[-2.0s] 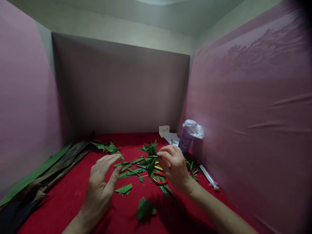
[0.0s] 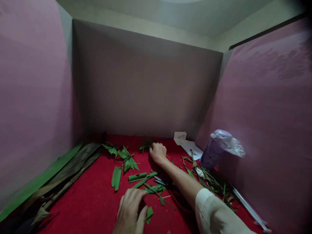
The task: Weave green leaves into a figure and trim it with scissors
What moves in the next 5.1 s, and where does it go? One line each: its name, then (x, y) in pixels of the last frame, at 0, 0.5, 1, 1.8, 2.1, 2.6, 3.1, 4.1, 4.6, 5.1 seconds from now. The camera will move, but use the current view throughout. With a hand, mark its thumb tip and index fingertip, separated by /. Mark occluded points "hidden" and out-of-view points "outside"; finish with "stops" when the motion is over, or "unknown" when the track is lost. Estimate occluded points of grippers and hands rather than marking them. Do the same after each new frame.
woven green leaf figure: (146, 146) (146, 151) (146, 150) (159, 155) (158, 167) (171, 184) (177, 193) (176, 196) stops
left hand: (144, 205)/(149, 197) (141, 146)/(145, 144) unknown
right hand: (151, 148)/(153, 149) (153, 153)/(154, 153) (153, 150)/(154, 151) (171, 158)/(170, 159) (188, 173)/(183, 166) (195, 189)/(182, 183) (191, 192)/(182, 185) (187, 196)/(180, 188) (186, 193)/(180, 187) (186, 199)/(180, 188)

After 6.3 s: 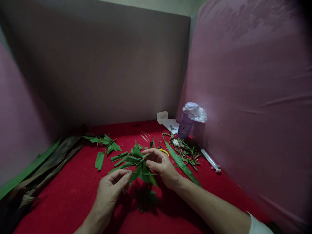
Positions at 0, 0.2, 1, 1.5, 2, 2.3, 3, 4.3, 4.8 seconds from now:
woven green leaf figure: (140, 164) (140, 164) (141, 166) (141, 167) (140, 171) (140, 171) (136, 165) (131, 160) (131, 161)
left hand: (132, 174)/(131, 177) (132, 174)/(130, 176) (132, 176)/(130, 175) (133, 177)/(133, 173) (136, 179)/(137, 179) (137, 179)/(138, 178) (129, 175)/(129, 170) (127, 172)/(125, 167) (122, 172)/(126, 166)
right hand: (146, 164)/(144, 155) (146, 162)/(144, 155) (151, 161)/(145, 157) (151, 161)/(146, 161) (149, 165)/(145, 165) (150, 165)/(145, 165) (160, 153)/(154, 147) (147, 167)/(142, 169) (148, 167)/(144, 169)

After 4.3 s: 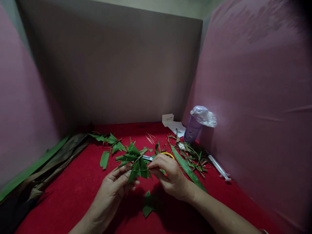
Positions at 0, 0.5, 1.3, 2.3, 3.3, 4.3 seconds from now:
woven green leaf figure: (137, 161) (137, 162) (136, 164) (134, 167) (138, 161) (136, 166)
left hand: (133, 173)/(131, 168) (129, 173)/(132, 166) (136, 174)/(133, 174) (138, 177)/(137, 175) (124, 166)/(129, 164) (129, 170)/(129, 167)
right hand: (153, 170)/(149, 171) (155, 169)/(151, 171) (154, 172)/(151, 175) (152, 175)/(148, 178) (156, 168)/(153, 171) (155, 168)/(151, 172)

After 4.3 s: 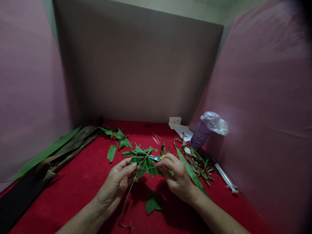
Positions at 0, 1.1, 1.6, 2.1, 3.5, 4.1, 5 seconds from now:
woven green leaf figure: (144, 162) (142, 162) (141, 162) (139, 160) (127, 153) (130, 155) (134, 156)
red and yellow handled scissors: (161, 159) (161, 159) (161, 159) (161, 159) (165, 164) (151, 186) (145, 189)
left hand: (137, 165)/(137, 162) (140, 175)/(138, 162) (140, 174)/(140, 163) (137, 171)/(137, 161) (125, 161)/(123, 152) (131, 164)/(126, 155) (134, 167)/(129, 157)
right hand: (162, 167)/(157, 170) (162, 166)/(155, 166) (161, 166)/(155, 165) (172, 153)/(166, 153) (164, 166)/(161, 155) (150, 190)/(148, 179) (146, 190)/(144, 179)

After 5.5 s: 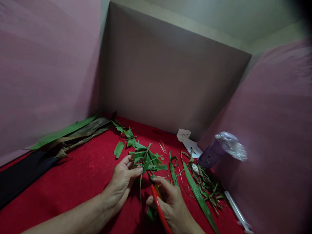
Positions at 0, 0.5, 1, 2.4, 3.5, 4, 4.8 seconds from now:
woven green leaf figure: (145, 157) (145, 158) (145, 158) (140, 153) (170, 212) outside outside
red and yellow handled scissors: (156, 194) (156, 195) (156, 194) (155, 196) (209, 222) outside outside
left hand: (144, 169)/(139, 157) (145, 169)/(139, 157) (145, 170)/(139, 158) (139, 165)/(135, 152) (158, 203)/(162, 179) outside/(178, 203) outside
right hand: (147, 198)/(148, 190) (147, 200)/(149, 190) (145, 198)/(148, 190) (147, 202)/(148, 193) (209, 226)/(201, 210) outside outside

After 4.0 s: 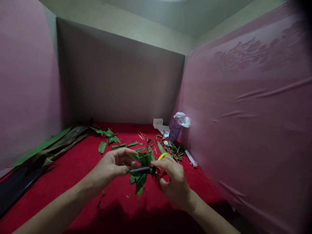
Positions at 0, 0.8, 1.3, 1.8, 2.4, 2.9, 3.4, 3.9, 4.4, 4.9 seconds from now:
woven green leaf figure: (141, 170) (135, 175) (127, 177) (130, 181) (128, 182) (126, 182) (126, 182) (118, 179) (115, 172) (118, 160)
red and yellow handled scissors: (156, 170) (141, 186) (144, 199) (144, 200) (139, 201) (137, 200) (137, 199) (154, 185) (147, 161) (152, 159)
left hand: (133, 167)/(137, 154) (130, 187)/(124, 182) (124, 184)/(120, 179) (120, 190)/(118, 183) (116, 194)/(115, 186) (115, 192)/(112, 184) (116, 191)/(112, 183) (111, 183)/(107, 179) (109, 179)/(104, 175) (115, 169)/(111, 166)
right hand: (159, 171)/(152, 165) (146, 193)/(140, 181) (145, 211)/(148, 197) (142, 213)/(150, 202) (137, 215)/(149, 207) (141, 208)/(147, 206) (143, 203)/(147, 204) (154, 190)/(157, 184) (152, 164)/(148, 163) (122, 173)/(123, 165)

